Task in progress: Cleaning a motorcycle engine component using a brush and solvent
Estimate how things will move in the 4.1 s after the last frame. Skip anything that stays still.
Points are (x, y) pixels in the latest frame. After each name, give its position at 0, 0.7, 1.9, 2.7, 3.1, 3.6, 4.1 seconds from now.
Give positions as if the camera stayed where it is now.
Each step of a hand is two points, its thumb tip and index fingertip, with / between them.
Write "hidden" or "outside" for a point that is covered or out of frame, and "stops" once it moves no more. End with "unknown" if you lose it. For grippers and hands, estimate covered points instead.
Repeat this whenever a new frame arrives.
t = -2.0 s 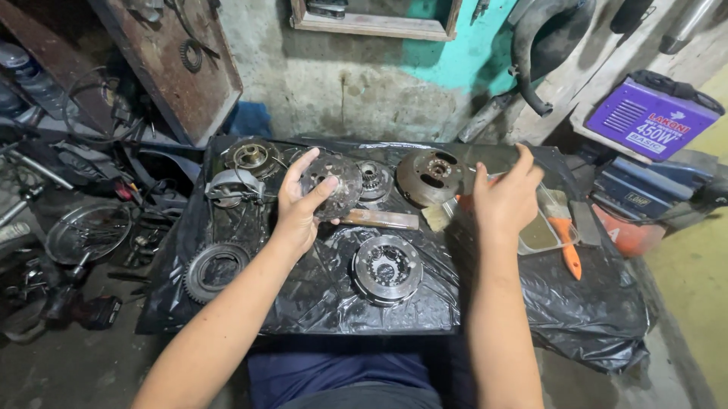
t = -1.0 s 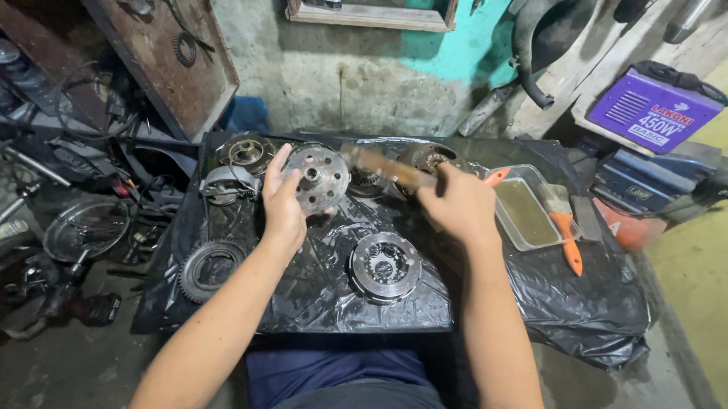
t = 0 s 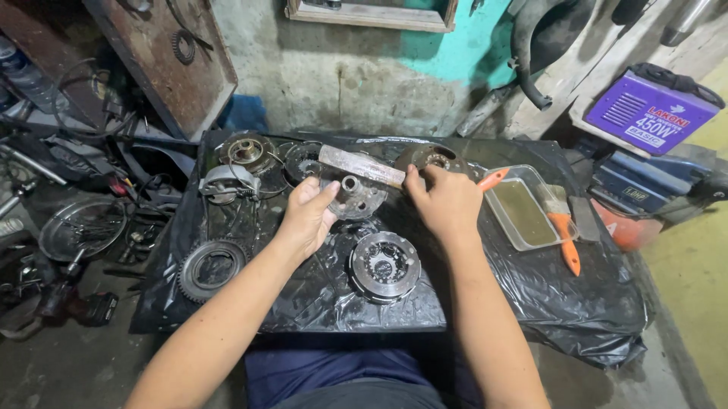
round perforated metal clutch plate: (351, 195) (344, 182) (355, 187) (361, 194) (359, 187) (352, 182) (342, 175)
flat rusty metal blade: (369, 168) (353, 161) (361, 161) (351, 170) (362, 166) (361, 164) (367, 160)
left hand: (336, 186)/(333, 179) (331, 178)/(326, 173) (343, 186)/(336, 168) (349, 192)/(345, 171) (342, 188)/(335, 166) (336, 184)/(327, 166) (326, 177)/(317, 165)
right hand: (409, 169)/(426, 187) (392, 169)/(415, 183) (398, 168)/(423, 180) (389, 172)/(416, 180) (400, 165)/(428, 174) (397, 167)/(424, 178) (405, 167)/(431, 181)

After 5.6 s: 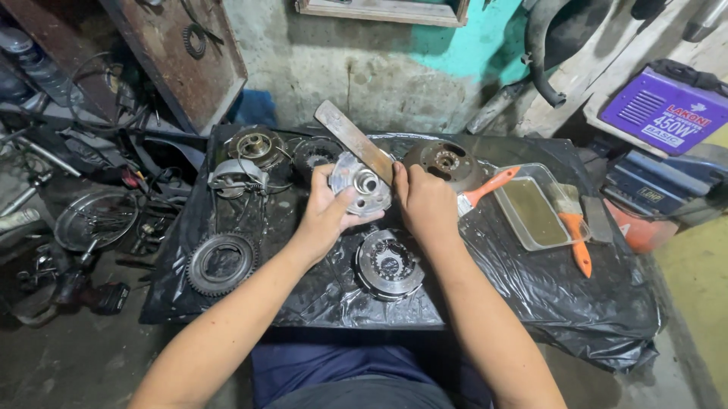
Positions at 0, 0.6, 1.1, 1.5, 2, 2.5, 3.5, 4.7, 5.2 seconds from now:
round perforated metal clutch plate: (363, 185) (358, 179) (336, 171) (340, 171) (350, 178) (355, 180) (338, 170) (343, 171) (359, 182)
left hand: (353, 187)/(341, 172) (347, 186)/(335, 172) (326, 174)/(312, 163) (329, 176)/(317, 164) (338, 181)/(326, 169) (342, 184)/(331, 172) (325, 178)/(314, 165) (329, 176)/(319, 166) (349, 185)/(337, 171)

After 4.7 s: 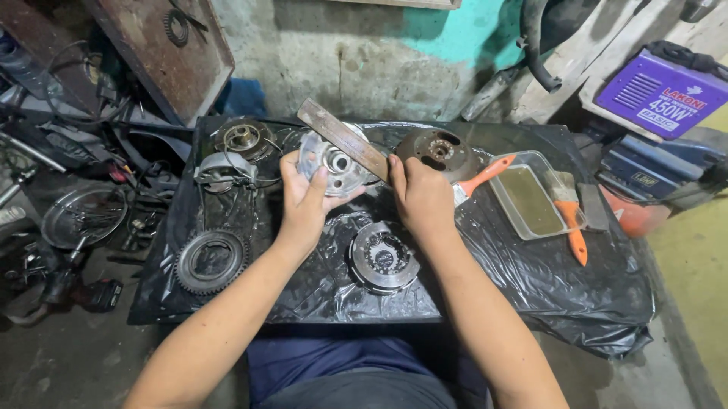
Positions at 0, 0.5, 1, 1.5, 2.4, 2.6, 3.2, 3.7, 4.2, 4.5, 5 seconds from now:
round perforated metal clutch plate: (334, 161) (351, 173) (361, 184) (342, 168) (319, 157) (346, 170) (345, 170) (340, 168) (340, 166) (355, 179) (352, 175)
flat rusty metal blade: (349, 142) (352, 139) (351, 138) (346, 139) (347, 142) (346, 140) (345, 140) (351, 147) (367, 149) (343, 154) (349, 151)
left hand: (320, 167)/(309, 157) (341, 176)/(329, 162) (350, 186)/(340, 171) (329, 171)/(318, 161) (308, 164)/(294, 154) (329, 175)/(318, 163) (332, 175)/(320, 164) (327, 172)/(314, 160) (326, 171)/(314, 160) (343, 182)/(333, 167) (338, 174)/(329, 160)
right hand: (391, 160)/(406, 182) (394, 158)/(408, 180) (393, 154)/(404, 178) (385, 156)/(400, 180) (389, 156)/(403, 180) (386, 155)/(400, 179) (385, 157)/(400, 179) (402, 152)/(414, 170) (425, 149)/(434, 163) (404, 151)/(415, 166) (405, 152)/(415, 167)

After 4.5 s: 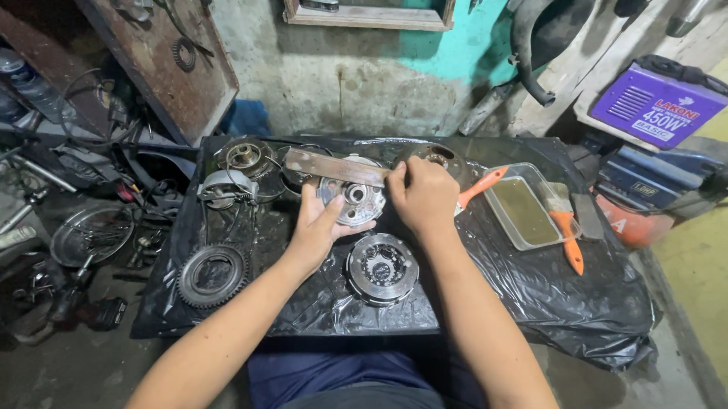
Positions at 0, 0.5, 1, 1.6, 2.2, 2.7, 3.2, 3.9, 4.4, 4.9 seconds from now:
round perforated metal clutch plate: (351, 193) (348, 189) (353, 196) (341, 193) (344, 193) (341, 190) (327, 203) (344, 199) (328, 205) (329, 203)
flat rusty metal blade: (340, 169) (346, 167) (352, 165) (349, 163) (346, 167) (344, 165) (345, 174) (356, 162) (346, 177) (340, 180)
left hand: (340, 196)/(330, 182) (335, 189)/(326, 176) (351, 209)/(342, 179) (335, 187)/(334, 183) (338, 195)/(335, 185) (330, 191)/(328, 180) (322, 174)/(309, 175) (314, 188)/(335, 175) (281, 174)/(329, 159) (281, 181)/(327, 161)
right hand: (399, 165)/(409, 180) (400, 167)/(410, 181) (400, 168)/(410, 186) (405, 167)/(413, 187) (407, 166)/(414, 186) (404, 167)/(410, 186) (402, 170)/(413, 189) (415, 162)/(421, 185) (407, 169)/(411, 192) (401, 171)/(408, 193)

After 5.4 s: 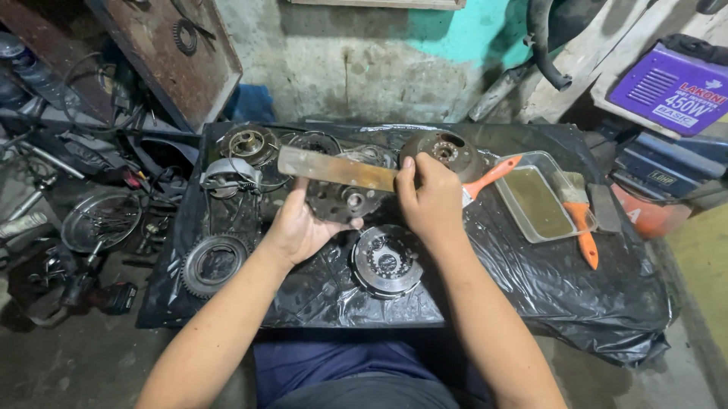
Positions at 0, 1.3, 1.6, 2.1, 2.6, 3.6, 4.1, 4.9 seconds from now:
round perforated metal clutch plate: (345, 199) (353, 203) (352, 197) (354, 198) (356, 200) (338, 205) (342, 206) (357, 191)
flat rusty metal blade: (341, 170) (355, 163) (365, 160) (360, 165) (353, 172) (340, 179) (347, 175) (364, 164)
left hand: (303, 163)/(349, 172) (324, 173)/(332, 154) (309, 180)/(330, 176) (302, 158)/(351, 161) (317, 174)/(347, 186) (275, 168)/(338, 164) (277, 161)/(343, 162) (319, 180)/(349, 180)
right hand: (407, 161)/(414, 181) (420, 160)/(426, 179) (431, 157)/(437, 176) (423, 157)/(430, 176) (418, 160)/(425, 179) (409, 165)/(413, 182) (420, 162)/(424, 180) (437, 156)/(437, 173)

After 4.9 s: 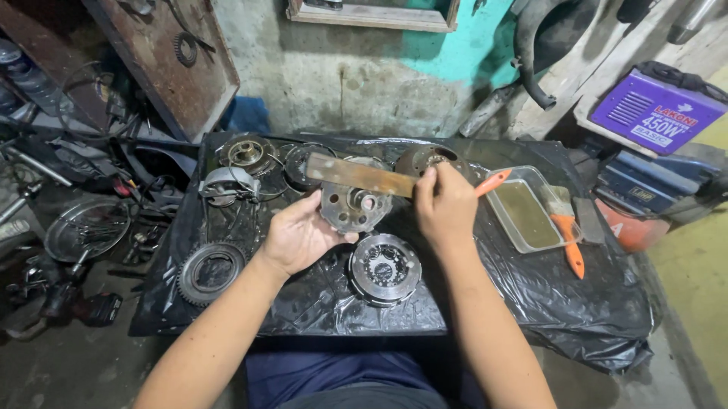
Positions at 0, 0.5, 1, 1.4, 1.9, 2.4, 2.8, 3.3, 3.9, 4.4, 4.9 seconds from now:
round perforated metal clutch plate: (355, 202) (344, 212) (348, 213) (347, 209) (333, 200) (332, 205) (330, 210) (331, 211) (330, 205) (333, 194) (321, 180)
flat rusty metal blade: (364, 176) (361, 183) (354, 177) (347, 170) (335, 172) (370, 157) (381, 214) stops
orange-handled paintbrush: (479, 191) (479, 191) (479, 191) (479, 191) (479, 191) (479, 191) (479, 191) (463, 198) (411, 193) (386, 201) (357, 220)
left hand: (318, 192)/(347, 192) (325, 195)/(336, 197) (337, 187)/(343, 191) (327, 177)/(337, 178) (301, 171)/(324, 172) (313, 176)/(321, 179) (311, 180)/(316, 180) (316, 177)/(319, 174) (312, 187)/(304, 176) (320, 186)/(317, 176) (301, 175)/(299, 171)
right hand: (431, 170)/(431, 186) (425, 173)/(427, 188) (414, 171)/(413, 197) (405, 173)/(406, 198) (385, 177)/(402, 198) (410, 167)/(423, 186) (456, 155)/(471, 172) (465, 181)/(482, 191) (430, 185)/(423, 179) (406, 187)/(395, 185) (374, 213)/(371, 209)

